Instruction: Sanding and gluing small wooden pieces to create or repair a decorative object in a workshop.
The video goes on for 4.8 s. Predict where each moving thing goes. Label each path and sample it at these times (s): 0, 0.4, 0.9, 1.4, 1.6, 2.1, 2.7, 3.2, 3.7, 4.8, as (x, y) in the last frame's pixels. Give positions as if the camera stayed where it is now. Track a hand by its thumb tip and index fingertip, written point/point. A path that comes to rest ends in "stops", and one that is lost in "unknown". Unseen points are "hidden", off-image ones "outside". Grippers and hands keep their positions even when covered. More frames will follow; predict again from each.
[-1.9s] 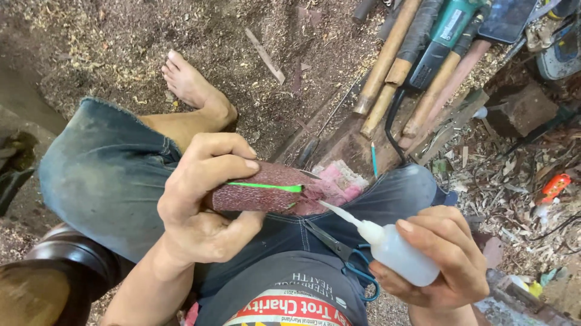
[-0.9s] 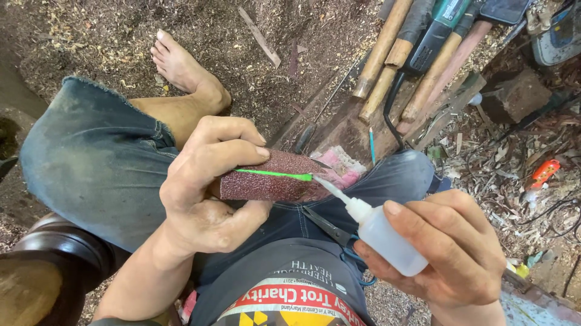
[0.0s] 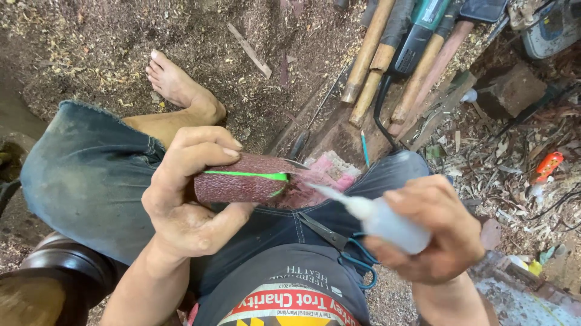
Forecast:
green sanding drum wrapped in maroon sandpaper: (242, 179) (240, 179) (258, 186) (311, 193) (311, 198) (323, 218) (320, 211) (324, 193) (431, 209) (422, 215)
white plastic glue bottle: (392, 224) (349, 149) (336, 156) (289, 98) (289, 98) (289, 98) (289, 98) (289, 98) (289, 98) (338, 141)
left hand: (249, 191)/(227, 155) (259, 202)/(225, 151) (268, 217)/(252, 159) (309, 222)/(299, 168) (316, 225)/(302, 174) (326, 245)/(310, 199) (325, 235)/(314, 189) (323, 222)/(314, 171) (273, 95)/(263, 86) (331, 149)/(328, 138)
right hand: (356, 231)/(387, 203) (344, 161)/(356, 139) (342, 168)/(350, 147) (355, 234)/(312, 159) (347, 221)/(300, 167) (357, 233)/(319, 197) (349, 220)/(320, 182) (344, 196)/(323, 173) (464, 221)/(447, 198) (428, 223)/(422, 201)

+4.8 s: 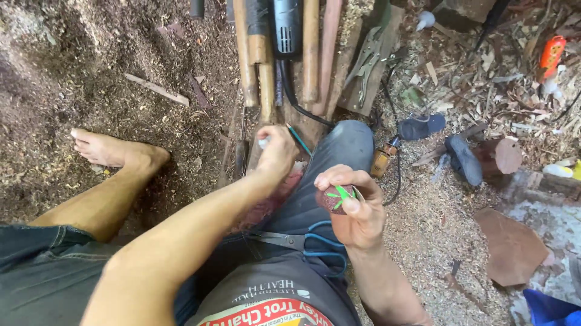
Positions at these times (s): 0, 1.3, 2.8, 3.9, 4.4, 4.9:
green sanding drum wrapped in maroon sandpaper: (339, 199) (222, 246) (234, 260) (226, 250) (194, 257) (176, 240)
white plastic glue bottle: (264, 142) (275, 138) stops
left hand: (277, 147)/(270, 137) (209, 277)/(215, 213) (229, 296)/(239, 236) (244, 263)/(209, 225) (223, 265)/(186, 227) (213, 247)/(170, 210)
right hand: (346, 205)/(335, 183) (241, 287)/(251, 209) (253, 278)/(239, 223) (245, 229)/(224, 178) (198, 235)/(185, 179) (211, 202)/(210, 176)

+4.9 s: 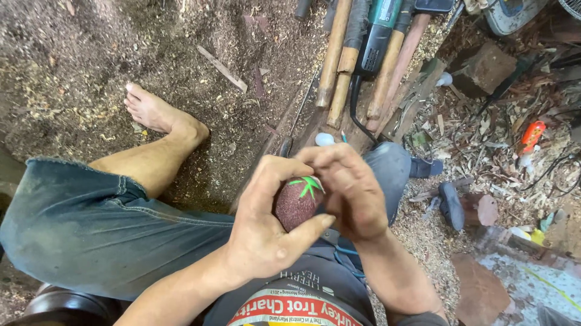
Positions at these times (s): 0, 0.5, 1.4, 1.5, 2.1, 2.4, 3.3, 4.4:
green sanding drum wrapped in maroon sandpaper: (298, 203) (302, 205) (327, 229) (328, 231) (338, 249) (341, 253) (348, 268) (346, 248)
blue-handled scissors: (334, 245) (334, 245) (349, 251) (375, 258) (393, 248) (392, 249) (387, 257) (450, 265)
left hand: (324, 217)/(307, 174) (326, 214)/(301, 164) (330, 260)/(329, 197) (330, 263)/(330, 200) (342, 280)/(349, 227) (347, 282)/(352, 230) (349, 305)/(357, 247) (343, 279)/(355, 218)
right hand: (331, 176)/(314, 156) (342, 176)/(328, 172) (357, 261)/(346, 226) (355, 255)/(363, 229) (355, 296)/(370, 209) (354, 300)/(369, 210) (360, 290)/(378, 227) (390, 298)/(424, 220)

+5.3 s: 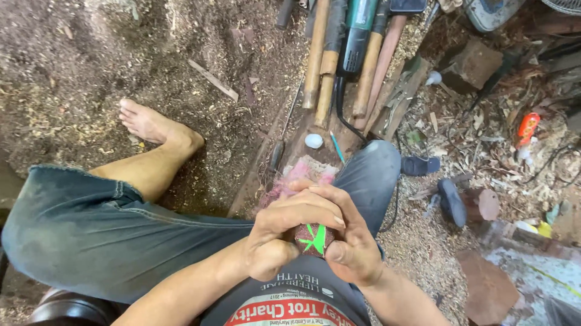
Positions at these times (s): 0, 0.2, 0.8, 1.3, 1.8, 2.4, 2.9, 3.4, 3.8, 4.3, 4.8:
green sanding drum wrapped in maroon sandpaper: (314, 238) (311, 243) (310, 236) (230, 197) (203, 201) (195, 199) (198, 200) (194, 200) stops
white plastic glue bottle: (313, 141) (313, 141) (313, 141) (313, 141) (320, 176) (324, 210) (319, 210) (310, 214) stops
left hand: (289, 258)/(330, 226) (288, 257)/(328, 233) (290, 252)/(330, 225) (239, 210)/(239, 154) (214, 216)/(216, 176) (210, 212)/(207, 172) (213, 214)/(212, 175) (209, 214)/(208, 175) (208, 215)/(209, 174) (209, 215)/(209, 177) (207, 214)/(203, 176)
right hand: (335, 253)/(313, 188) (328, 255)/(311, 190) (327, 249)/(313, 185) (323, 172)/(330, 144) (312, 188)/(316, 164) (310, 234)/(333, 189) (302, 229)/(325, 188) (293, 232)/(309, 187) stops

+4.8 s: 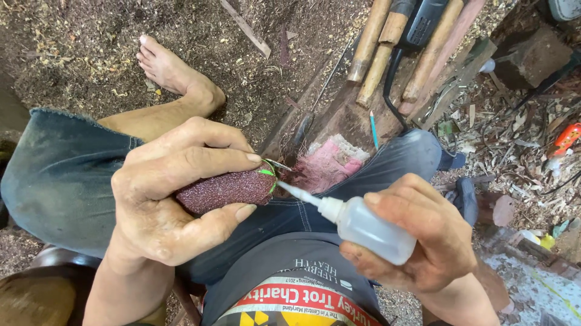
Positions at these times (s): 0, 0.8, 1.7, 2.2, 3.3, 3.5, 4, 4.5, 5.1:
green sanding drum wrapped in maroon sandpaper: (227, 188) (224, 176) (322, 207) (340, 221) (341, 202) (331, 194) (320, 195) (307, 177) (315, 179)
white plastic glue bottle: (372, 228) (351, 141) (357, 138) stops
left hand: (244, 206)/(246, 159) (227, 203)/(232, 149) (302, 225)/(320, 179) (317, 237)/(337, 199) (311, 227)/(338, 186) (315, 225)/(332, 176) (314, 216)/(323, 172) (299, 191)/(317, 154) (292, 201)/(315, 158)
right hand: (340, 240)/(379, 200) (351, 152)/(356, 120) (364, 217)/(314, 157) (377, 232)/(337, 177) (362, 227)/(345, 150) (347, 218)/(348, 150) (332, 224)/(350, 160) (328, 209)/(352, 124) (310, 208)/(356, 135)

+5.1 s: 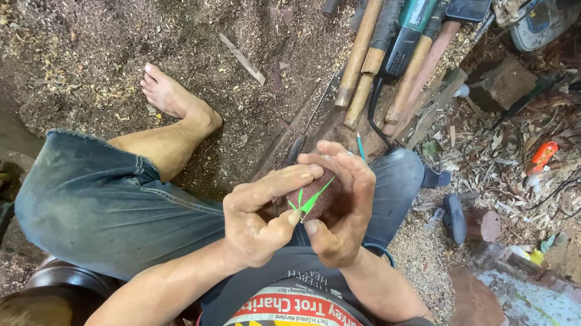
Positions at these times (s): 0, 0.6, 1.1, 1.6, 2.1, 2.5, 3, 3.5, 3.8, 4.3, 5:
green sanding drum wrapped in maroon sandpaper: (309, 194) (304, 192) (302, 194) (297, 195) (301, 201) (307, 199) (313, 219) (318, 210) (313, 199) (308, 212) (305, 222)
left hand: (289, 214)/(309, 175) (294, 204)/(304, 170) (300, 202)/(302, 171) (294, 203)/(293, 176) (288, 212)/(294, 184) (318, 225)/(309, 168) (313, 247)/(327, 193) (321, 236)/(331, 180) (336, 238)/(327, 174) (331, 240)/(326, 185) (332, 245)/(324, 202)
right hand: (305, 220)/(343, 155) (311, 217)/(325, 150) (317, 217)/(318, 164) (312, 213)/(302, 169) (320, 217)/(310, 183) (344, 216)/(329, 172) (333, 233)/(310, 171) (337, 217)/(312, 165) (352, 181)/(306, 146) (331, 225)/(352, 189) (347, 203)/(342, 202)

